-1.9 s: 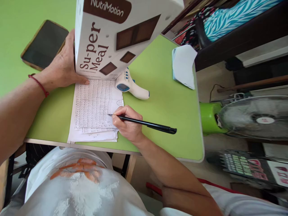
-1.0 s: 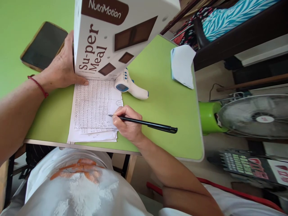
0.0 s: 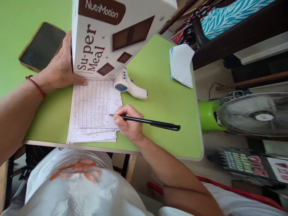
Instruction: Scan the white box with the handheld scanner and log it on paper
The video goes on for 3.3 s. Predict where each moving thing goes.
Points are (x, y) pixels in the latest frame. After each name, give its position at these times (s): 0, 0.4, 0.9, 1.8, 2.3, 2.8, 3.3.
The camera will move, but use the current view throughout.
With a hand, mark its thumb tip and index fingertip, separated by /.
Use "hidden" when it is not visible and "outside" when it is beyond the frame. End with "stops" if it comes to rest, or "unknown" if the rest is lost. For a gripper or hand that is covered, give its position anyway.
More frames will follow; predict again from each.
white Super Meal box: (111, 34) (111, 34) (110, 34) (113, 29) (109, 25) (108, 13) (120, 35)
white and blue handheld scanner: (129, 86) (129, 86) (129, 86) (129, 86) (128, 85) (171, 94) (120, 108)
black pen: (146, 121) (145, 122) (147, 121) (131, 123) (120, 120) (120, 120) hidden
left hand: (88, 87)/(84, 28) (88, 87)/(82, 28) (87, 88)/(83, 27) (89, 81)/(77, 27) (92, 72)/(78, 32) (93, 67)/(83, 42) (100, 80)/(92, 61)
right hand: (115, 116)/(118, 119) (114, 115)/(117, 119) (116, 115)/(119, 119) (125, 107)/(114, 104) (126, 96)/(130, 81) (137, 108)/(144, 88) (102, 118)/(105, 107)

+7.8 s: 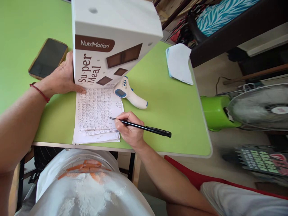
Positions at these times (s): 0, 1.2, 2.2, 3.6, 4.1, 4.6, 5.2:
white Super Meal box: (110, 45) (110, 44) (109, 44) (111, 44) (110, 42) (112, 46) (114, 52)
white and blue handheld scanner: (129, 94) (129, 94) (129, 94) (129, 94) (129, 93) (172, 82) (119, 114)
black pen: (142, 127) (143, 127) (144, 127) (127, 129) (132, 125) (132, 125) hidden
left hand: (86, 95)/(93, 63) (84, 96)/(91, 61) (87, 95)/(91, 59) (81, 93)/(85, 61) (92, 84)/(85, 44) unknown
right hand: (115, 120)/(117, 122) (116, 120)/(118, 123) (117, 120)/(120, 124) (126, 118)/(117, 112) (131, 105)/(130, 92) (143, 102)/(150, 90) (107, 123)/(106, 116)

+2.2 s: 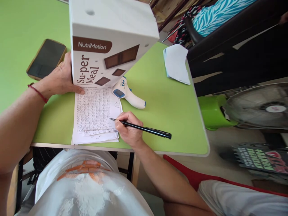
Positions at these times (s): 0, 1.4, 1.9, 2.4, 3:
white Super Meal box: (108, 46) (109, 45) (108, 43) (110, 47) (112, 53)
white and blue handheld scanner: (127, 94) (127, 94) (128, 94) (169, 83) (117, 115)
black pen: (142, 128) (126, 130) (130, 125) (130, 125) hidden
left hand: (85, 95)/(90, 59) (80, 94)/(84, 62) (91, 85)/(84, 45) unknown
right hand: (116, 121)/(119, 124) (125, 118)/(116, 113) (130, 105)/(129, 92) (141, 102)/(148, 90) (106, 123)/(104, 116)

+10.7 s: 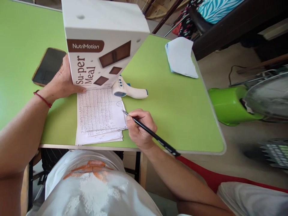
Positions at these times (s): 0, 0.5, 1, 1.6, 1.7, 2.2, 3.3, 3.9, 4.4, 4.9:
white Super Meal box: hidden (101, 46) (99, 48) (89, 34) (100, 44) (105, 70) (108, 71) (106, 75) (95, 52) (96, 53)
white and blue handheld scanner: (128, 90) (128, 90) (124, 89) (134, 86) (155, 89) (141, 101) (131, 102) (128, 102) (148, 83) (124, 89)
black pen: (151, 133) (131, 124) (146, 126) stops
right hand: (127, 118)/(127, 118) (132, 115)/(120, 110) (135, 98)/(127, 88) (127, 105)/(127, 87) (128, 114)/(129, 92) (119, 121)/(115, 111) (113, 122)/(110, 117) (110, 120)/(109, 114) (136, 99)/(135, 83) (123, 95)/(125, 84)

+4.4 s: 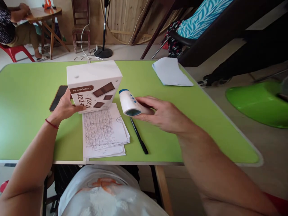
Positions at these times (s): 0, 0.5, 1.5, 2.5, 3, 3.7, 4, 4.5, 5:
white Super Meal box: (94, 86) (95, 87) (100, 97) stops
white and blue handheld scanner: (133, 105) (122, 108) (129, 110) stops
black pen: (139, 136) (139, 136) (151, 146) (146, 145) (147, 144) (147, 145) (147, 145) (148, 144) (149, 144)
left hand: (87, 108)/(82, 91) (88, 112)/(85, 97) (115, 168)/(118, 147) (113, 161)/(119, 146) (111, 162)/(119, 146) (112, 159)/(119, 146) stops
right hand: (131, 117)/(129, 103) (123, 112)/(123, 103) (133, 137)/(124, 132) (121, 137)/(122, 140) (122, 137)/(123, 139) stops

